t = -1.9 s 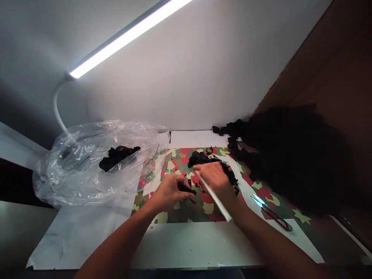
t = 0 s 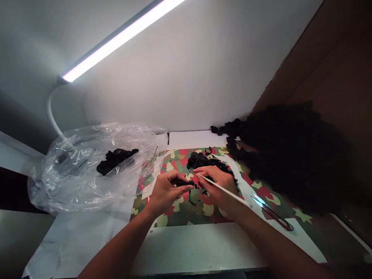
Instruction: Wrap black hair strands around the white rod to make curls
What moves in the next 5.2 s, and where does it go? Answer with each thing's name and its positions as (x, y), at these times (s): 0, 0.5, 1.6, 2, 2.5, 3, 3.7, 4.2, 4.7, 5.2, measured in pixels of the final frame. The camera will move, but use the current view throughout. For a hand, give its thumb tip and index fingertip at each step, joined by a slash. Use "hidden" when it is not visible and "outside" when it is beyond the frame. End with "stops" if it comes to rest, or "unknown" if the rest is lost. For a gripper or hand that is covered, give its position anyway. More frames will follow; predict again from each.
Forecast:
white rod: (223, 190) (235, 173) (225, 180) (225, 175) (225, 196) (229, 186) (226, 196) (225, 182) (222, 181) (225, 187)
left hand: (195, 187)/(186, 186) (191, 185)/(186, 179) (192, 183)/(188, 171) (191, 182)/(186, 177) (192, 185)/(187, 179) (190, 181)/(184, 180) (192, 183)/(187, 183) (195, 186)/(189, 185) stops
right hand: (199, 175)/(197, 180) (203, 167)/(211, 174) (194, 176)/(196, 182) (197, 175)/(202, 182) (195, 186)/(197, 193) (197, 181)/(201, 190) (195, 184)/(196, 192) (196, 182)/(195, 187) (199, 173)/(197, 178) (195, 185)/(195, 188)

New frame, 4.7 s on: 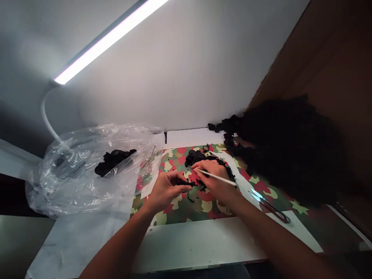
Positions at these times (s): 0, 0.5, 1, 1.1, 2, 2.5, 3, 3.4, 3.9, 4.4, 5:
white rod: (217, 177) (221, 183) (220, 186) (222, 194) (218, 192) (220, 184) (230, 175) (229, 181) (223, 188) (222, 195) (223, 180)
small round black hair piece: (184, 183) (180, 181) (179, 181) (179, 181) (178, 182) (184, 186) (184, 175) (184, 175) (183, 181) (181, 182) (183, 186)
left hand: (193, 187)/(185, 186) (192, 186)/(186, 185) (191, 186)/(185, 185) (192, 186)/(185, 185) (189, 188)/(184, 187) (194, 193)/(188, 189) (189, 181)/(188, 168) (187, 179)/(185, 171) (187, 179)/(184, 179) (188, 181)/(185, 182) (189, 185)/(184, 186)
right hand: (195, 170)/(193, 176) (191, 183)/(191, 186) (190, 184)/(190, 189) (191, 181)/(188, 185) (188, 186)/(186, 189) (199, 167)/(196, 172) (198, 170)/(204, 178) (196, 177)/(198, 183) (193, 180)/(195, 185) (192, 184)/(190, 188) (193, 177)/(197, 184)

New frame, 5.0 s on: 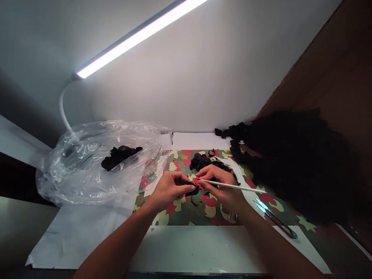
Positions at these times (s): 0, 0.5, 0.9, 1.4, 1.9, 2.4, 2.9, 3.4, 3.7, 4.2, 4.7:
white rod: (231, 186) (228, 206) (226, 177) (232, 179) (238, 195) (234, 198) (232, 203) (238, 183) (235, 198) (230, 201) (224, 206)
left hand: (196, 187)/(190, 188) (198, 190)/(190, 190) (199, 194)/(192, 190) (196, 188)/(192, 182) stops
right hand: (201, 180)/(204, 187) (196, 188)/(192, 190) (205, 172)/(204, 175) (203, 172)/(208, 179) (202, 185)/(202, 189) (201, 187)/(199, 192) (199, 189)/(196, 192) (206, 174)/(204, 178) (202, 185)/(202, 191) (202, 189)/(196, 191) (201, 182)/(196, 187)

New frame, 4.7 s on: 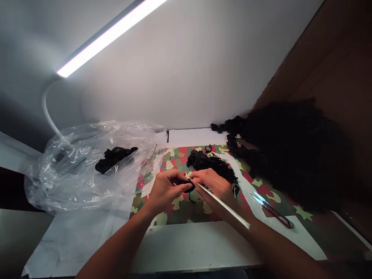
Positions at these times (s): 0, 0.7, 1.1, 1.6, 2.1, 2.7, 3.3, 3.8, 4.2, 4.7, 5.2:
white rod: (221, 203) (234, 170) (223, 202) (222, 198) (242, 180) (238, 185) (235, 185) (236, 202) (223, 195) (222, 202) (219, 207)
small round black hair piece: (187, 185) (187, 175) (191, 171) (188, 174) (190, 180) (192, 181) (191, 181) (189, 176) (192, 181) (188, 181) (186, 183)
left hand: (193, 184)/(187, 185) (189, 181)/(185, 167) (177, 167)/(179, 158) (191, 181)/(185, 164) (194, 187)/(192, 173) (194, 189)/(193, 174) (196, 191)/(195, 175) (183, 173)/(190, 167) (191, 180)/(191, 177) (187, 179)/(181, 177) (187, 179)/(181, 181)
right hand: (197, 180)/(191, 185) (204, 166)/(198, 174) (197, 173)/(197, 184) (203, 172)/(198, 168) (219, 160)/(203, 166) (213, 162)/(204, 171) (211, 161)/(204, 172) (218, 175)/(198, 164) (198, 179)/(197, 182) (196, 185)/(193, 187) (193, 188)/(190, 188)

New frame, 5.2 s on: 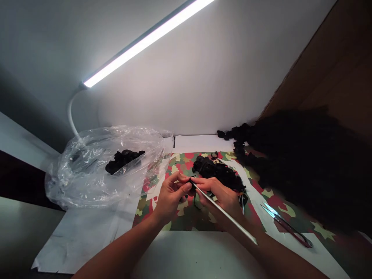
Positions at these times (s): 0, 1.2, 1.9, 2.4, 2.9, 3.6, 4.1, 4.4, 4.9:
white rod: (225, 213) (228, 213) (229, 212) (222, 222) (217, 223) (237, 184) (230, 184) (239, 210) (205, 209)
small round black hair piece: (191, 187) (192, 186) (192, 187) (191, 188) (194, 187) (119, 154) hidden hidden hidden
small round black hair piece: (179, 197) (179, 197) (179, 197) (179, 197) (179, 197) (179, 197) (183, 189) (186, 184) (189, 189)
left hand: (192, 183)/(186, 185) (191, 183)/(187, 184) (193, 184)/(190, 187) (193, 185)/(190, 189) (193, 184)/(187, 187) (126, 149)/(124, 148) unknown
right hand: (198, 193)/(195, 192) (198, 189)/(197, 196) (199, 190)/(197, 196) (198, 192)/(195, 198) (200, 188)/(194, 188) (211, 169)/(216, 176) (205, 174)/(206, 180) (205, 182)/(198, 183) (197, 182)/(199, 191)

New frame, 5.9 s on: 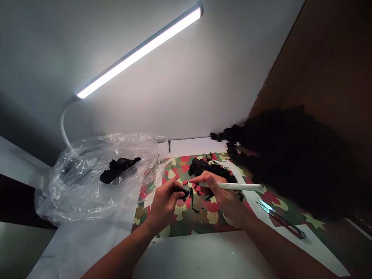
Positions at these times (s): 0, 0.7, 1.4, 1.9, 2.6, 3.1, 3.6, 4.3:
white rod: (231, 186) (221, 204) (227, 183) (223, 203) (217, 205) (229, 186) (222, 189) (226, 206)
left hand: (182, 192)/(182, 194) (182, 194)/(183, 196) (184, 197)/(185, 198) (180, 190)/(181, 193) (184, 192)/(184, 194) (184, 191)/(183, 185) (188, 195)/(185, 185) (189, 198)/(187, 191)
right hand: (205, 175)/(192, 180) (193, 196)/(194, 202) (202, 176)/(205, 185) (193, 194)/(196, 201) (197, 185)/(192, 187) (197, 183)/(203, 190) (193, 185)/(196, 193) (195, 198)/(196, 203)

